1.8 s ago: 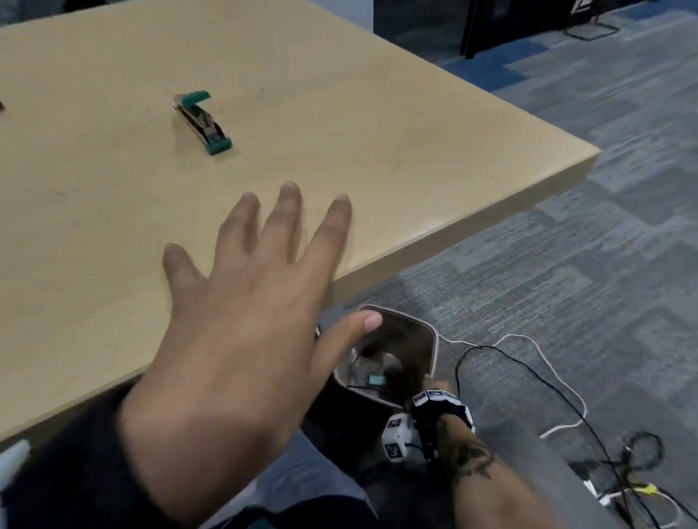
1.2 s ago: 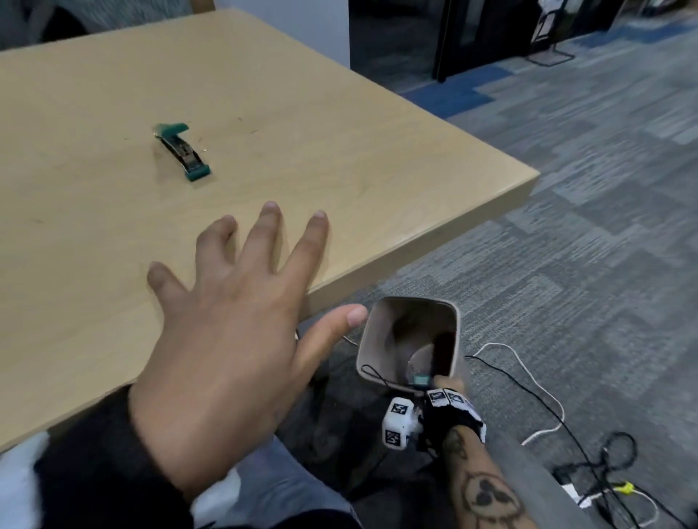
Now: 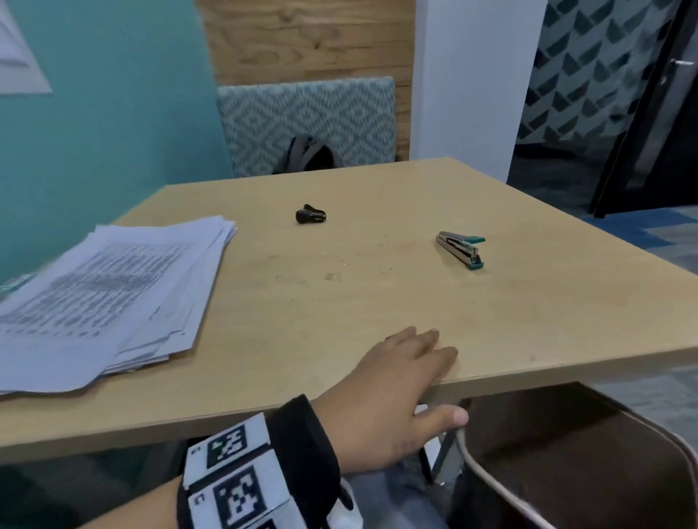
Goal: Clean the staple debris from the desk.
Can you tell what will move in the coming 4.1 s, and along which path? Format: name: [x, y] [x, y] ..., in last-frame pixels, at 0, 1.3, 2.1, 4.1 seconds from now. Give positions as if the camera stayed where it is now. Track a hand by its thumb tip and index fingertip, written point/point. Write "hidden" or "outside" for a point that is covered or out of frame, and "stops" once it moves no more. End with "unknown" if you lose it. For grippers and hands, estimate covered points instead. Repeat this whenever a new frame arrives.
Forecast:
green and silver stapler: [460, 249] [460, 249] hidden [218, 252]

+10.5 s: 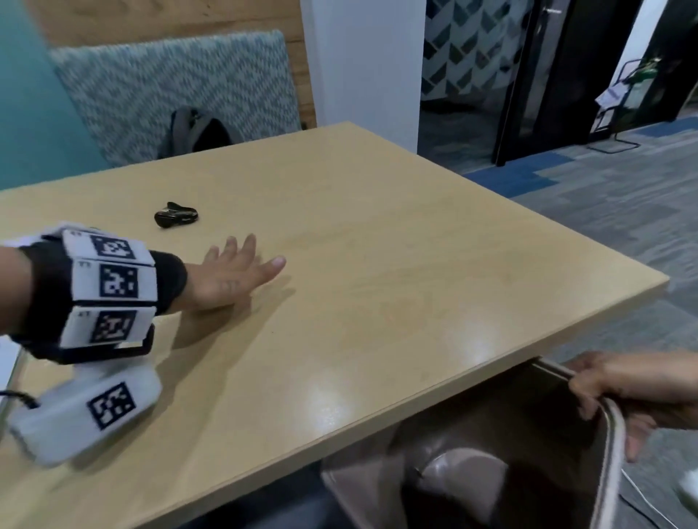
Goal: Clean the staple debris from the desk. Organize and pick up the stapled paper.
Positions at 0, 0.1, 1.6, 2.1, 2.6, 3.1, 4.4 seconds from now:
small brown trash bin: [485, 458] [482, 451] hidden hidden [506, 472] [506, 472] hidden
left hand: [294, 261]/[259, 240] [321, 266]/[291, 243] [477, 430]/[494, 350] unknown

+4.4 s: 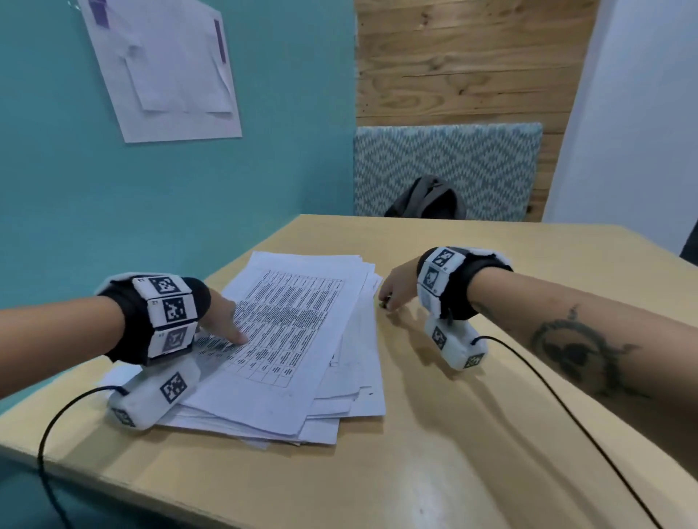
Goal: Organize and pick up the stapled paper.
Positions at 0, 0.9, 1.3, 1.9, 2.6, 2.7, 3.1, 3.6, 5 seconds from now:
stack of printed papers: [284, 338] [309, 347] [330, 369] [342, 309] [461, 244] [460, 240] [458, 243] [469, 243] [478, 246]
left hand: [265, 319]/[236, 307] [280, 311]/[241, 329] [282, 318]/[258, 338] [303, 270]/[296, 269] outside/[416, 27] outside/[423, 6] [453, 11]/outside [419, 133]/[420, 125] [450, 262]/[435, 232]
right hand: [392, 310]/[385, 301] [358, 312]/[385, 333] [391, 327]/[405, 327] [407, 273]/[399, 259] [623, 67]/outside [597, 38]/outside [601, 17]/outside outside [566, 285]/[553, 260]

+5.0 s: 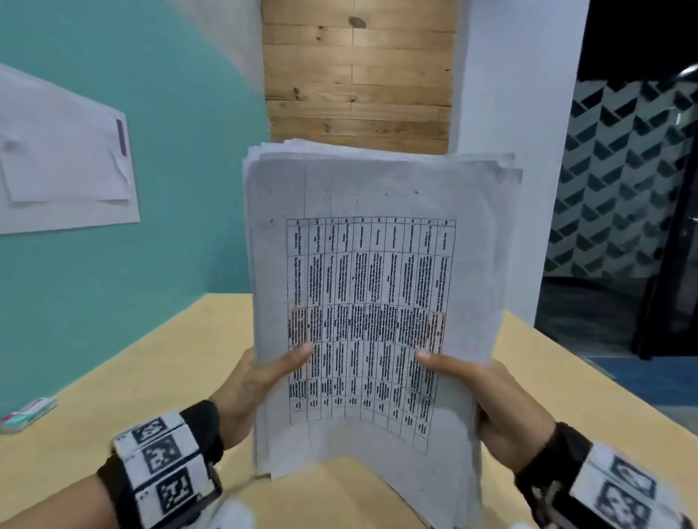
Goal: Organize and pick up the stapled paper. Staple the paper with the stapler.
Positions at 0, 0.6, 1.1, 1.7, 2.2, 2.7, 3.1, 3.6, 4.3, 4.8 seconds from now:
green and silver stapler: [365, 353] [365, 353] [365, 353] [365, 353] [365, 353] [365, 353] [365, 353] [386, 353] [440, 341] [400, 410]
stack of printed papers: [373, 322] [375, 317] [379, 313] [379, 317] [338, 375] [300, 458] [289, 452] [284, 453] [368, 451] [359, 455]
left hand: [316, 360]/[317, 323] [338, 160]/[298, 86] [324, 170]/[323, 144] [284, 230]/[328, 215] [296, 322]/[301, 302] [252, 453]/[262, 437] [236, 454]/[262, 434] [241, 446]/[259, 425] [334, 418]/[336, 405] [333, 414]/[328, 400]
right hand: [414, 367]/[408, 344] [441, 183]/[490, 102] [435, 184]/[467, 125] [438, 289]/[438, 266] [384, 310]/[375, 305] [394, 473]/[392, 457] [373, 349]/[349, 332] [387, 360]/[386, 351] [427, 322]/[431, 345] [381, 417]/[392, 417]

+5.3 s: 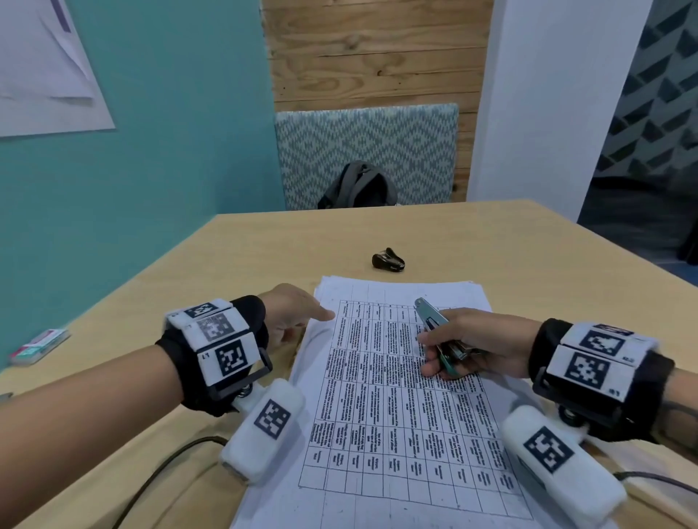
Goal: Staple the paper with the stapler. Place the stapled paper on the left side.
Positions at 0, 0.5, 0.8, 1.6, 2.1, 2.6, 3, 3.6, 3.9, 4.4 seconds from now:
green and silver stapler: [440, 335] [440, 334] [440, 334] [642, 57] [638, 95] hidden outside hidden outside [443, 342]
thin set of printed sheets: hidden [391, 385] [394, 380] [415, 168] [425, 202] [440, 178] [437, 172] [389, 179] [218, 230] [153, 386]
left hand: [331, 316]/[323, 313] [355, 312]/[338, 318] [367, 320]/[368, 328] [371, 56]/[318, 97] outside outside outside outside outside [162, 271]/[145, 273]
right hand: [418, 340]/[428, 340] [416, 339]/[428, 340] [416, 340]/[428, 339] [550, 83]/[597, 65] [569, 91]/[584, 99] unknown

